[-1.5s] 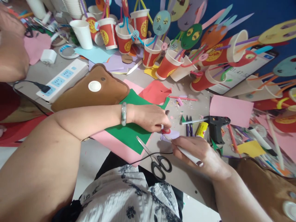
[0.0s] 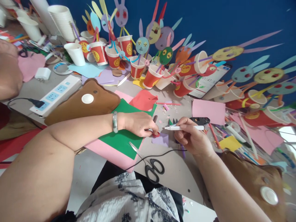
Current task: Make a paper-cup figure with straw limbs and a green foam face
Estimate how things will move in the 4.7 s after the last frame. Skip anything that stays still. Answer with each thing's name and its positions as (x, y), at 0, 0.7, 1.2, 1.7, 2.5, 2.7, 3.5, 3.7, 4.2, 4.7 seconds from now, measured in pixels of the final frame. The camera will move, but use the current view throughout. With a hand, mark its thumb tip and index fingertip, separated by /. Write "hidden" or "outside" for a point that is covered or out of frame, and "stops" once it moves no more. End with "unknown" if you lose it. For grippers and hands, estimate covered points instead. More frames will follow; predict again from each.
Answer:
white marker pen: (184, 128) (183, 124) (180, 132) (176, 135) (180, 140) (180, 141) (192, 140) (206, 139) (182, 132) (182, 131)
right hand: (179, 124)/(180, 126) (176, 122)/(178, 124) (170, 131)/(172, 134) (169, 135)/(171, 138) (173, 139)/(175, 141) (173, 142)/(176, 144) (186, 143)/(185, 142) (201, 139)/(195, 139) (175, 131)/(176, 133) (175, 129)/(177, 133)

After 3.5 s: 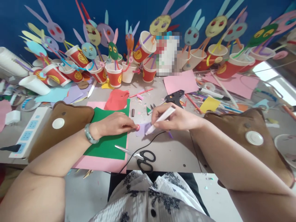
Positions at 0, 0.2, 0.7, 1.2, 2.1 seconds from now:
white marker pen: (160, 120) (166, 116) (152, 116) stops
right hand: (155, 126)/(156, 125) (159, 118)/(160, 119) (144, 118)/(149, 120) (144, 117)/(150, 119) (142, 119)/(150, 120)

